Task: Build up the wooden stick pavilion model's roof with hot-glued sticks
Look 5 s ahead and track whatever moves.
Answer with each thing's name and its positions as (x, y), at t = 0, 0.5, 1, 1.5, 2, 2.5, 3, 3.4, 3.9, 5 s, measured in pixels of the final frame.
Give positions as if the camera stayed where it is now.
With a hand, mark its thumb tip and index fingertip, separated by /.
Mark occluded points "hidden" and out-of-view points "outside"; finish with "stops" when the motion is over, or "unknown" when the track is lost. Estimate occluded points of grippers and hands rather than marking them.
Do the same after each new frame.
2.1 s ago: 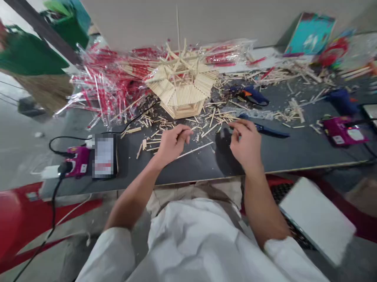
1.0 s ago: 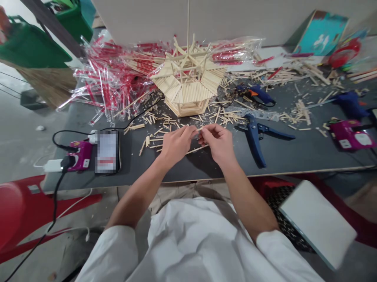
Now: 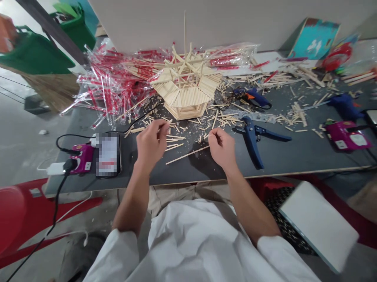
bunch of short wooden sticks: (172, 142) (172, 141) (171, 140) (173, 139) (173, 140) (175, 139) (182, 123) (193, 99) (188, 99) (185, 99)
left hand: (169, 128)/(169, 128) (175, 145)/(174, 136) (171, 143)/(169, 137) (168, 143)/(169, 139) (168, 144)/(169, 143) (174, 146)/(175, 144) unknown

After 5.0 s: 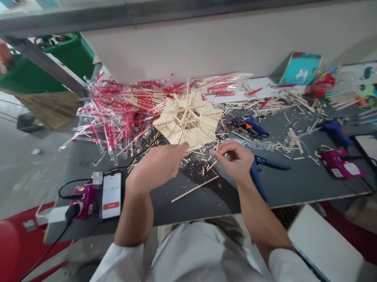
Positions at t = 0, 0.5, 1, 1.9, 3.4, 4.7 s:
blue hot glue gun with orange trigger: (250, 125) (246, 125) (276, 91) (247, 62) (243, 65) (243, 86)
bunch of short wooden sticks: (190, 150) (162, 127) (154, 111) (156, 105) stops
left hand: (183, 155)/(181, 159) (168, 133)/(161, 144) (161, 118)/(161, 126) (164, 107)/(165, 116) stops
right hand: (212, 152)/(220, 155) (242, 128)/(252, 121) (262, 106)/(273, 100) (231, 81)/(245, 73) (229, 81)/(241, 78) (238, 103)/(246, 96)

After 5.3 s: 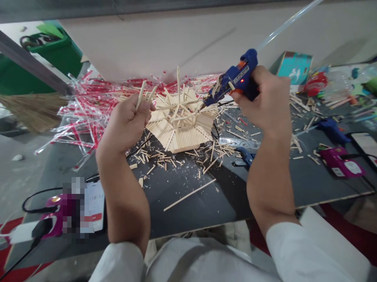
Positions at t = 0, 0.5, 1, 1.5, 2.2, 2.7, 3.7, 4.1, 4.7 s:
blue hot glue gun with orange trigger: (237, 78) (237, 76) (242, 122) (250, 119) stops
bunch of short wooden sticks: (144, 96) (144, 95) (160, 105) (191, 118) (177, 117) (158, 109) (165, 100) (146, 76) (159, 75)
single wooden stick: hidden hidden hidden hidden (204, 147) (192, 136) (231, 54) (210, 72) (195, 98)
left hand: (150, 103)/(152, 112) (154, 102)/(154, 112) (169, 113)/(171, 125) (192, 131)/(187, 141) (209, 139)/(207, 129) (187, 122)/(183, 120) (175, 101)/(176, 105) (173, 72)/(168, 83) (183, 75)/(175, 77)
right hand: (231, 96)/(237, 87) (229, 94)/(238, 80) (239, 123)/(248, 122) (192, 119)/(196, 125) (201, 134)/(196, 141) (201, 146)/(194, 153) (226, 88)/(222, 96) (217, 103)/(216, 102) (204, 122)/(204, 117)

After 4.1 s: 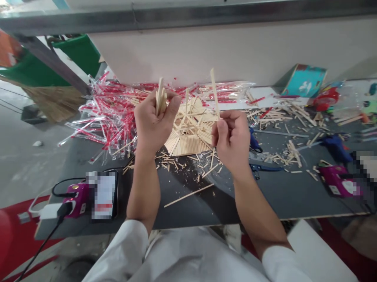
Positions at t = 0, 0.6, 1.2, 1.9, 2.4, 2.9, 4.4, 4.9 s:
bunch of short wooden sticks: (160, 99) (170, 95) (180, 99) stops
single wooden stick: (215, 96) (201, 113) (199, 117) (199, 115) (197, 112) stops
left hand: (182, 98)/(177, 103) (191, 99)/(184, 96) (202, 105)/(190, 101) (199, 105)/(190, 104) (198, 104)/(190, 104) (198, 103)/(190, 103) (196, 100)/(185, 113) (195, 99)/(183, 113)
right hand: (219, 122)/(218, 120) (206, 135)/(207, 130) (204, 134)/(204, 130) (203, 135)/(203, 129) (203, 135)/(202, 130) (201, 134)/(201, 130) stops

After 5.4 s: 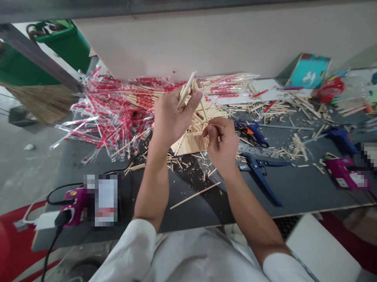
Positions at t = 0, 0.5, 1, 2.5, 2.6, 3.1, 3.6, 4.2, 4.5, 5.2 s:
bunch of short wooden sticks: (186, 91) (187, 90) (187, 90) (177, 87) (174, 85) (172, 88) (174, 87) (176, 85) (176, 84) (175, 88)
left hand: (206, 91)/(189, 108) (208, 92)/(190, 108) (211, 95)/(191, 107) (198, 89)/(192, 87) (198, 88)/(191, 85) (191, 86)/(190, 83) (198, 86)/(190, 85) (200, 88)/(192, 85) (202, 87)/(191, 86) (197, 89)/(188, 83)
right hand: (210, 128)/(209, 124) (210, 129)/(210, 123) (211, 128)/(210, 124) (218, 119)/(216, 117) (219, 109)/(214, 109) (202, 86)/(203, 87) (199, 89)/(199, 91) (198, 89)/(199, 92) (198, 88)/(199, 91) (209, 81)/(201, 86)

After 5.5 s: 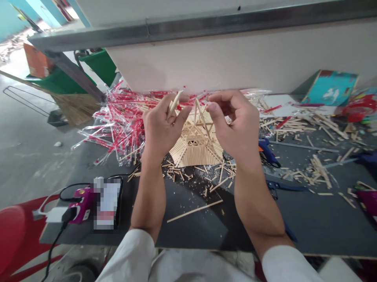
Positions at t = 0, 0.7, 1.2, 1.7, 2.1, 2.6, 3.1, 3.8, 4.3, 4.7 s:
bunch of short wooden sticks: (174, 106) (160, 105) (159, 105) (160, 106) (159, 106) (156, 108) (161, 121) (154, 188) (149, 164) hidden
left hand: (190, 108)/(186, 103) (171, 109)/(171, 108) (171, 110)/(171, 107) (172, 110)/(171, 108) (171, 111)/(171, 110) (168, 111)/(167, 110) (175, 125)/(175, 123) (171, 186)/(170, 184) (164, 161)/(164, 159) unknown
right hand: (209, 104)/(207, 102) (191, 110)/(188, 99) (189, 113)/(189, 100) (193, 102)/(190, 102) (198, 69)/(206, 81) (260, 121)/(261, 118) (241, 194)/(246, 191) (241, 200)/(243, 195) (243, 200)/(247, 193) (254, 153)/(247, 149)

